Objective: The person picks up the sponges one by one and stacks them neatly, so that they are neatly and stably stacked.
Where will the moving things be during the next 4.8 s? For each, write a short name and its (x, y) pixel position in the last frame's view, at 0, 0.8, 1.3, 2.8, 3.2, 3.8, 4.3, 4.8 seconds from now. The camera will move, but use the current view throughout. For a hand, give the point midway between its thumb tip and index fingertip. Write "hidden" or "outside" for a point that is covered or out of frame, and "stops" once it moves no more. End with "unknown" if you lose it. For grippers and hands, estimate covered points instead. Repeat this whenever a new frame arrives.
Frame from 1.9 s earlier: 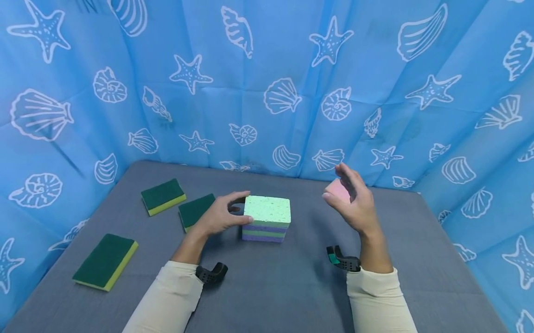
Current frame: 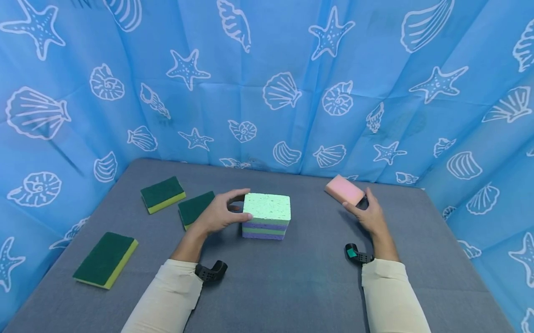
pink sponge: (345, 191) (345, 193) (349, 191) (345, 174) (341, 172) (328, 172) (310, 176) (291, 184)
right hand: (363, 195) (362, 198) (369, 196) (365, 179) (363, 178) (351, 178) (335, 182) (314, 187)

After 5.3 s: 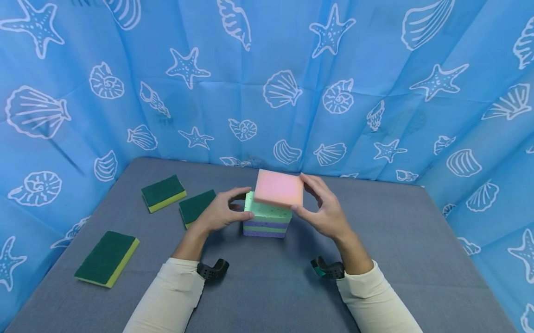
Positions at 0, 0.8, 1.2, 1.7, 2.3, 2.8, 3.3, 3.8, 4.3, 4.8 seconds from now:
pink sponge: (279, 189) (271, 196) (270, 197) stops
left hand: (258, 201) (258, 201) (257, 201) (256, 201) (258, 199) (257, 199) (255, 198) (228, 183) (174, 187) (134, 209)
right hand: (302, 191) (292, 196) stops

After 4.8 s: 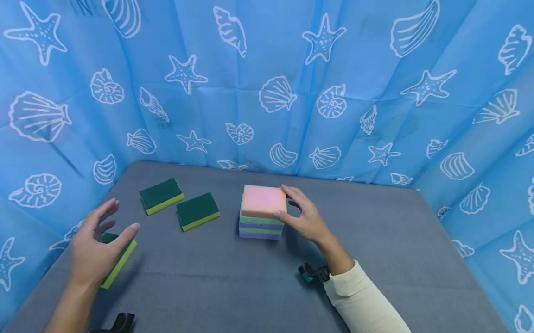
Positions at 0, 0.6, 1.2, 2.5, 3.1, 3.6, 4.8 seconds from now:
green and yellow sponge: (115, 257) (115, 257) (115, 257) (107, 251) (117, 236) (130, 220) (199, 188)
left hand: (131, 210) (110, 233) (102, 249) (99, 256) (105, 241) (119, 226) (185, 189)

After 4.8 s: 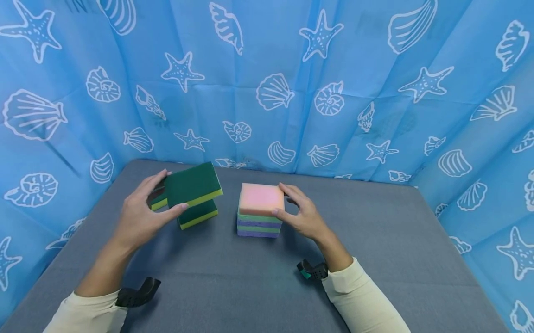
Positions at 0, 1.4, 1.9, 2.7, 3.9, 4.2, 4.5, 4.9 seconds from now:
green and yellow sponge: (194, 186) (250, 183) (259, 188) hidden (262, 193) stops
left hand: (182, 187) (242, 180) (251, 183) unknown
right hand: (281, 197) (281, 197) (280, 196) (280, 197) (291, 187) (290, 178) (285, 181) (282, 185)

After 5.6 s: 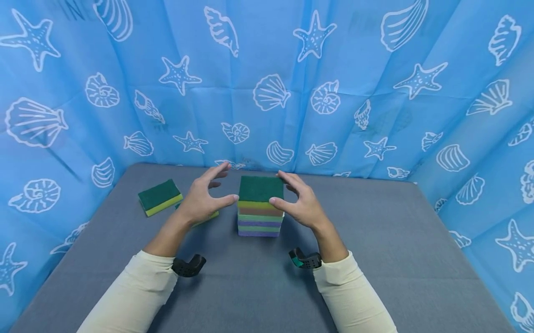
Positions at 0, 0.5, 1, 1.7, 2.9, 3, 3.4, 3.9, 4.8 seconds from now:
green and yellow sponge: (209, 216) (209, 216) (209, 216) (209, 216) (196, 208) (197, 208) (197, 207) (197, 205) (194, 194)
left hand: (239, 179) (212, 171) (190, 176) (185, 191) (188, 209) (187, 210) (188, 212) (187, 209) (183, 198)

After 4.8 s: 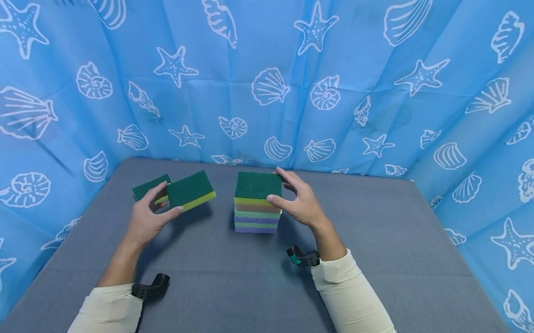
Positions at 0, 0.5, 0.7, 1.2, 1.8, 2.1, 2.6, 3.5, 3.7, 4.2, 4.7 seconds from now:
green and yellow sponge: (191, 191) (193, 183) (197, 180) (208, 174) (227, 169) (235, 170) (247, 173) (259, 177) stops
left hand: (179, 194) (181, 186) (183, 182) (194, 175) (212, 170) (222, 169) (234, 170) (247, 173) stops

